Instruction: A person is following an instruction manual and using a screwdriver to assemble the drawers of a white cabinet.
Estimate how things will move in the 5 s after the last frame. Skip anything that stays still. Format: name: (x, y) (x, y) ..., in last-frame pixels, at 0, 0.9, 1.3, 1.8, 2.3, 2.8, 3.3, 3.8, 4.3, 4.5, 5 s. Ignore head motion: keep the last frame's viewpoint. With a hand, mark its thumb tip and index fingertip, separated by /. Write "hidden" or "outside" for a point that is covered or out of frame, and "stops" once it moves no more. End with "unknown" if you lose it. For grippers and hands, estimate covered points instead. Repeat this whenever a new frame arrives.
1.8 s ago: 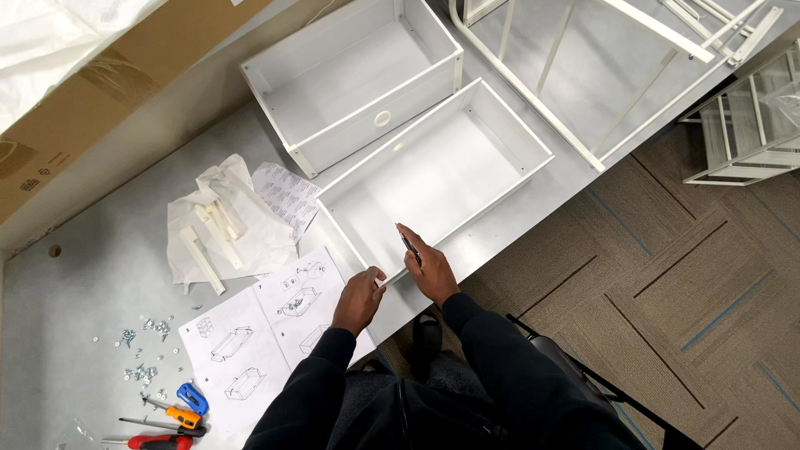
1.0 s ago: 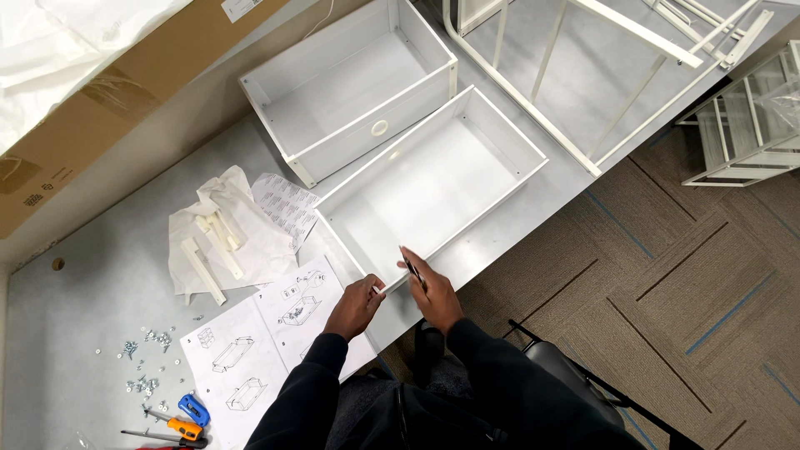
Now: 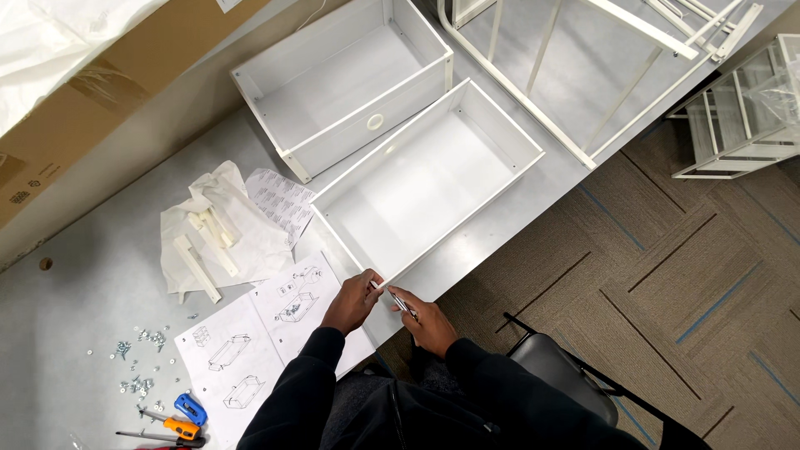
black and yellow screwdriver: (406, 307) (401, 310) (401, 307) (398, 304) (402, 310) (408, 320) (410, 320) (423, 330) (432, 331) stops
left hand: (382, 290)/(381, 287) (382, 291)/(381, 286) (383, 292)/(382, 286) (380, 287)/(381, 281) (382, 290)/(381, 284) (375, 299)/(370, 274) (384, 294)/(381, 287) (378, 303)/(371, 279) (308, 332)/(305, 328) (294, 321)/(290, 310) (292, 310)/(298, 310)
right hand: (406, 316)/(389, 289) (398, 315)/(386, 289) (396, 312)/(391, 295) (392, 303)/(384, 290) (393, 307)/(386, 293) (398, 323)/(390, 312) (396, 325)/(385, 291) (406, 319)/(394, 301) (429, 327)/(420, 325) (421, 341)/(414, 325) (424, 340)/(426, 322)

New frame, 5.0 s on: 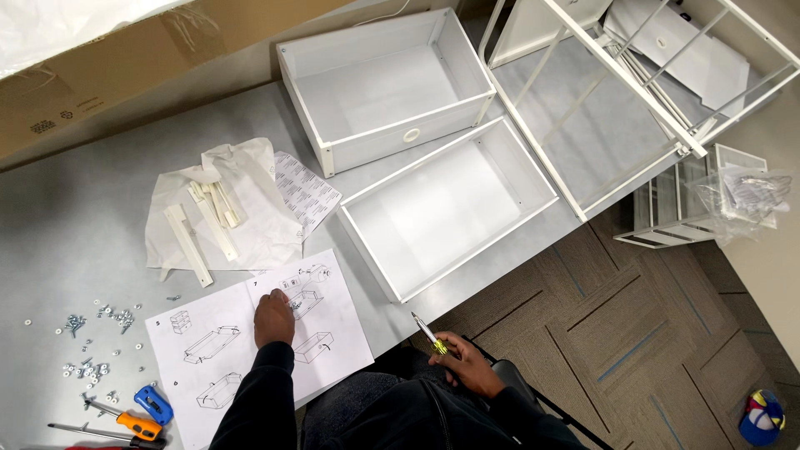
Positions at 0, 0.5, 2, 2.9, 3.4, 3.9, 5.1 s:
black and yellow screwdriver: (439, 346) (426, 336) (425, 304) (434, 343) stops
left hand: (282, 305)/(287, 306) (312, 301)/(315, 300) (444, 327)/(434, 319) (453, 355)/(459, 362) stops
right hand: (435, 355)/(432, 337) (423, 344)/(419, 335) (418, 317)/(416, 313) (404, 267)/(407, 265) (393, 279)/(395, 282) (393, 281)/(395, 283) (401, 295)/(399, 298)

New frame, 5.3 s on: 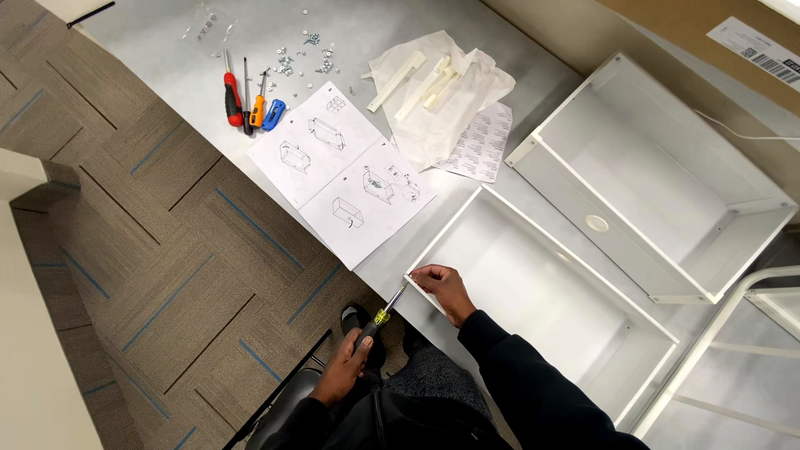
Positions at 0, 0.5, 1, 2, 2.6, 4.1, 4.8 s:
left hand: (371, 340)/(371, 348) (366, 334)/(369, 342) (359, 325)/(364, 345) (373, 326)/(371, 325) (363, 312)/(383, 339) (377, 318)/(374, 323) (382, 327)/(367, 320)

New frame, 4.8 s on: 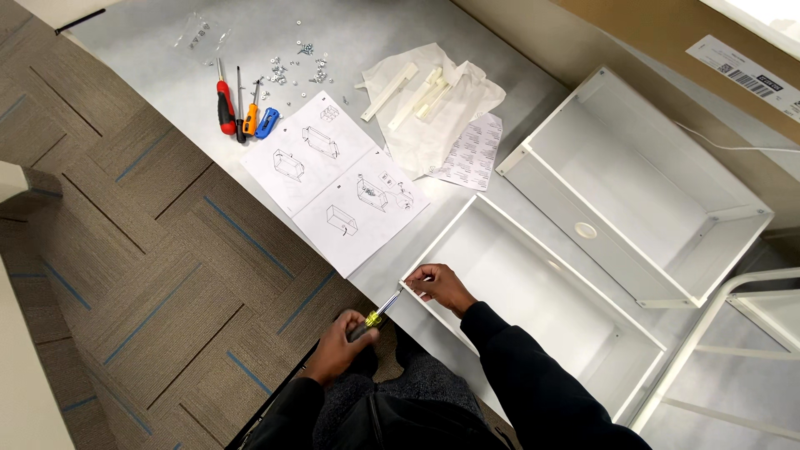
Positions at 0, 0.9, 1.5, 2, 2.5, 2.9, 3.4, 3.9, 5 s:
black and yellow screwdriver: (372, 320) (370, 314) (370, 313) (370, 313) (371, 312) (368, 309) (368, 306) stops
left hand: (377, 335)/(362, 328) (358, 317)/(365, 323) (367, 324)/(364, 320) (373, 327)/(362, 319) (370, 320)/(364, 329) (346, 307)/(365, 328) (347, 307)/(365, 327) (361, 314)/(361, 315) (358, 305)/(362, 322)
right hand: (405, 282)/(409, 287) (405, 278)/(409, 281) (406, 278)/(409, 282) (405, 277)/(409, 281) (412, 278)/(406, 279) (407, 275)/(406, 277) (408, 272)/(407, 275) stops

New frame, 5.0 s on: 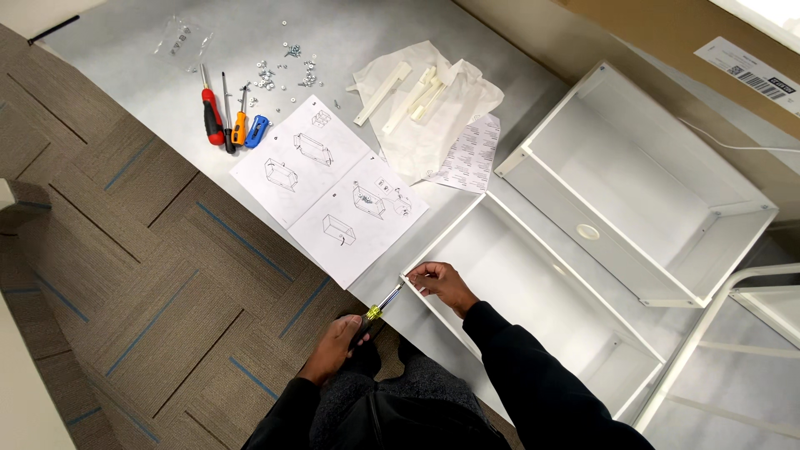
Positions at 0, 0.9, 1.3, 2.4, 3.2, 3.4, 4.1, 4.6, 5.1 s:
black and yellow screwdriver: (372, 314) (370, 310) (372, 312) (329, 333) (357, 313) (383, 292) (411, 303) (386, 338) (380, 346)
shallow white drawer: (535, 312) (534, 313) (534, 314) (521, 307) (515, 299) stops
left hand: (359, 316)/(364, 333) (369, 327)/(357, 317) (371, 320)/(371, 323) (322, 344)/(327, 344) (348, 327)/(357, 314) (371, 314)/(379, 292) (355, 224)/(356, 216) (361, 204)/(364, 203) (370, 200)/(370, 191)
right hand: (410, 276)/(408, 278) (409, 276)/(409, 279) (414, 279)/(407, 280) (412, 299)/(416, 282) (386, 312)/(382, 311) (374, 306)/(374, 296) (401, 300)/(397, 311) (378, 332)/(368, 334) (371, 341)/(363, 342)

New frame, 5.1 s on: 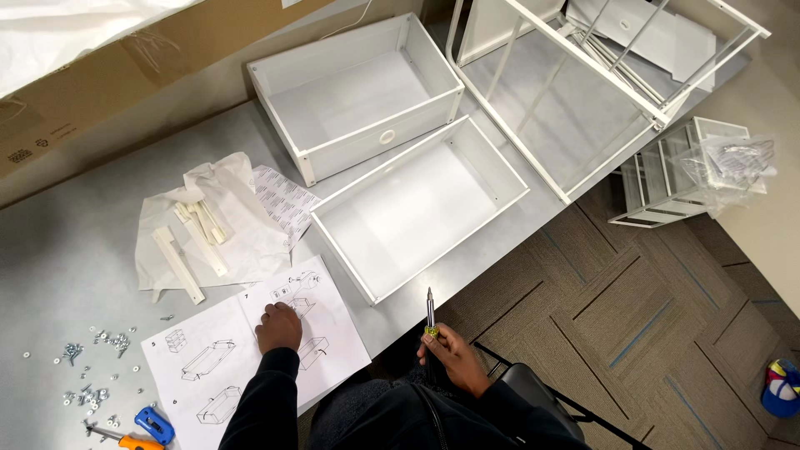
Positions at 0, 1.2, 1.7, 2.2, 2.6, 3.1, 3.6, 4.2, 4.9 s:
black and yellow screwdriver: (431, 331) (407, 347) (408, 348) (408, 350) (407, 355) (413, 364) (406, 365) (401, 346) (392, 342)
small silver screw: hidden (359, 345) (357, 351) (358, 354) (361, 371) (366, 363) (371, 345) (376, 320) (371, 314)
left hand: (285, 310)/(276, 308) (353, 351)/(347, 357) (352, 352)/(346, 360) (355, 356)/(347, 366) (357, 369)/(349, 377) (363, 364)/(355, 373) (368, 338)/(369, 342) (376, 318)/(361, 313) (372, 311)/(356, 310)
right hand: (425, 338)/(424, 346) (403, 359)/(402, 344) (404, 361)/(406, 346) (405, 363)/(405, 343) (409, 366)/(405, 347) (410, 380)/(408, 367) (400, 376)/(392, 356) (402, 349)/(403, 357) (388, 345)/(387, 345)

